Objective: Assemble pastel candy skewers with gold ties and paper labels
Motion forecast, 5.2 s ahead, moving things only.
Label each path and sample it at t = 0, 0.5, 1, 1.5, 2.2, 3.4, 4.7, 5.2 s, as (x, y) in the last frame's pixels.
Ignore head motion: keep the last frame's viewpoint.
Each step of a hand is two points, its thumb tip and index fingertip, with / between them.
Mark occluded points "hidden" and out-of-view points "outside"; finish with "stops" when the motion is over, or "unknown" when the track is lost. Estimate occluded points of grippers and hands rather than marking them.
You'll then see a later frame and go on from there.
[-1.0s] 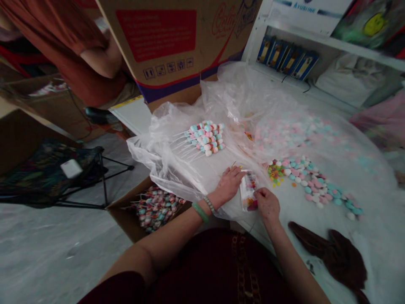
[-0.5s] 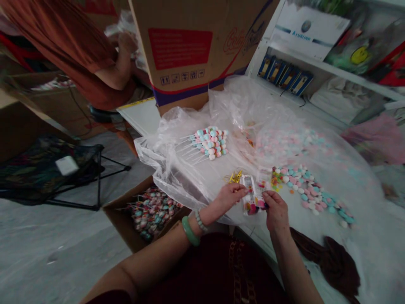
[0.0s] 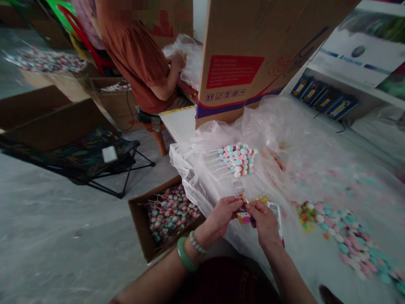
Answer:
clear candy wrapper with colorful printed label: (241, 205) (209, 184) (211, 189) (237, 191) (246, 189) (240, 195) (256, 203) (246, 191)
pastel marshmallow skewer: (243, 173) (239, 167) (238, 156) (251, 206) (257, 205) (257, 207) (271, 185) (262, 205)
left hand: (245, 203)/(247, 206) (215, 177)/(215, 181) (217, 186)/(215, 188) (238, 183)/(239, 184) (244, 182)/(245, 182) (240, 189)/(243, 190) (259, 200)/(260, 205) (239, 188)/(243, 190)
right hand: (246, 205)/(246, 213) (233, 162)/(232, 164) (234, 153)/(236, 158) (274, 230)/(271, 234) (285, 233)/(280, 236) (280, 236)/(278, 238) (271, 213)/(274, 218) (282, 235)/(280, 239)

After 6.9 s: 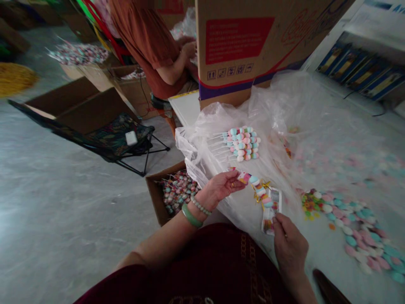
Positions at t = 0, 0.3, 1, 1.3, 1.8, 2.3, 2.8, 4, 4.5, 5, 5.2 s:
pastel marshmallow skewer: (261, 192) (260, 191) (259, 193) (255, 194) (251, 195) (253, 194) (253, 193) (248, 191) stops
left hand: (238, 173)/(238, 174) (239, 174)/(242, 175) (237, 172)/(239, 173) (238, 172)/(241, 174) (240, 172)/(240, 174) (242, 174)/(242, 176) (242, 176)/(242, 178) (243, 178)/(246, 183) (242, 174)/(245, 179) (244, 175)/(247, 181) (243, 177)/(246, 183)
right hand: (275, 221)/(274, 216) (273, 222)/(272, 219) (276, 222)/(274, 219) (273, 225)/(269, 221) (268, 221)/(265, 221) (269, 219)/(269, 225) (266, 218)/(265, 221) (257, 212)/(256, 215) (258, 212)/(257, 214) (257, 210)/(257, 213) (262, 214)/(257, 216)

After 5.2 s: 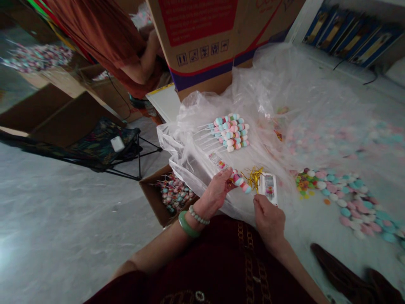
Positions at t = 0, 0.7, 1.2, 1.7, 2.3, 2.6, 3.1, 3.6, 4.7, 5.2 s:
clear candy wrapper with colorful printed label: (229, 173) (232, 171) (232, 175) (232, 171) (227, 168) (232, 168) (225, 164) (228, 165) (227, 169) (231, 170)
pastel marshmallow skewer: (240, 182) (240, 182) (237, 182) (239, 182) (235, 177) (235, 174) (232, 175) (232, 175) (233, 180) (234, 179)
left hand: (232, 168)/(236, 174) (235, 169)/(239, 173) (237, 171)/(238, 176) (235, 173)/(238, 167) (234, 170)/(237, 168) (240, 175)/(241, 171) (221, 153)/(231, 154) (227, 157)/(233, 161) (226, 158)/(234, 164) (234, 162)/(239, 169)
right hand: (256, 202)/(251, 204) (247, 201)/(248, 203) (248, 200)/(245, 205) (250, 199)/(250, 201) (247, 197)/(249, 200) (244, 194)/(245, 196) (244, 194)/(245, 196) (241, 195)/(242, 199) (243, 200)/(241, 204) (241, 197)/(242, 203)

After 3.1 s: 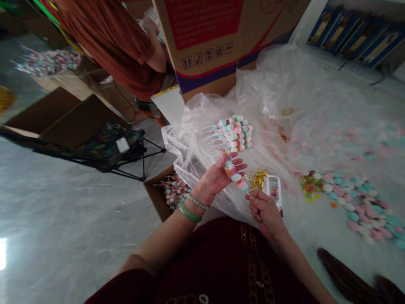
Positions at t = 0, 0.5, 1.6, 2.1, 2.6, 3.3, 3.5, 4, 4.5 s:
clear candy wrapper with colorful printed label: (230, 165) (232, 167) (231, 170) (235, 172) (238, 170) (235, 168) (240, 169) (237, 172) (241, 175)
pastel marshmallow skewer: (236, 177) (237, 177) (237, 182) (238, 181) (241, 176) (239, 177) (243, 176) (241, 178) (244, 178)
left hand: (226, 155)/(235, 156) (231, 159)/(238, 163) (230, 160)/(239, 166) (239, 164)/(243, 171) (242, 167)/(249, 173) (241, 167)/(238, 165) (249, 173)/(247, 173) (238, 161)/(239, 163) (240, 165)/(246, 167)

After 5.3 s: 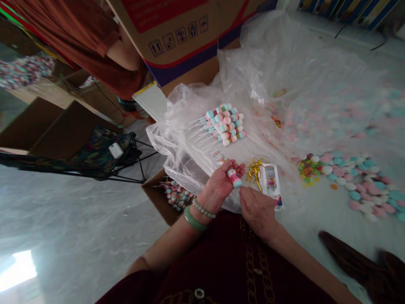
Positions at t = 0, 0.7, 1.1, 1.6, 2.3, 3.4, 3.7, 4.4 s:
left hand: (232, 160)/(233, 162) (223, 156)/(228, 157) (231, 159)/(234, 162) (226, 158)/(226, 159) (240, 162)/(243, 166) (232, 161)/(237, 164) (230, 162)/(233, 163) (231, 164)/(235, 168)
right hand: (243, 195)/(241, 201) (243, 192)/(240, 198) (243, 194)/(241, 200) (245, 191)/(242, 199) (247, 184)/(247, 187) (243, 188)/(244, 193) (245, 192)/(245, 197) (242, 188)/(239, 192)

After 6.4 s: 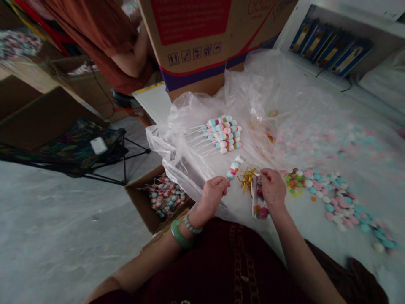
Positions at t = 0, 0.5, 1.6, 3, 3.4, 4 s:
clear candy wrapper with colorful printed label: (235, 167) (229, 168) (242, 168) (225, 210) (201, 211) hidden
pastel marshmallow skewer: (234, 168) (229, 168) (241, 169) (225, 210) (202, 210) hidden
gold twist tie: (258, 174) (257, 170) (236, 184) (238, 191) hidden hidden
left hand: (230, 181)/(229, 189) (226, 180)/(226, 184) (234, 182)/(234, 193) (230, 185)/(239, 206) (205, 222)/(203, 219) unknown
right hand: (259, 174)/(256, 175) (262, 175)/(259, 176) (235, 184)/(236, 188) (236, 195)/(240, 196) (216, 213)/(216, 219) (270, 198)/(268, 199)

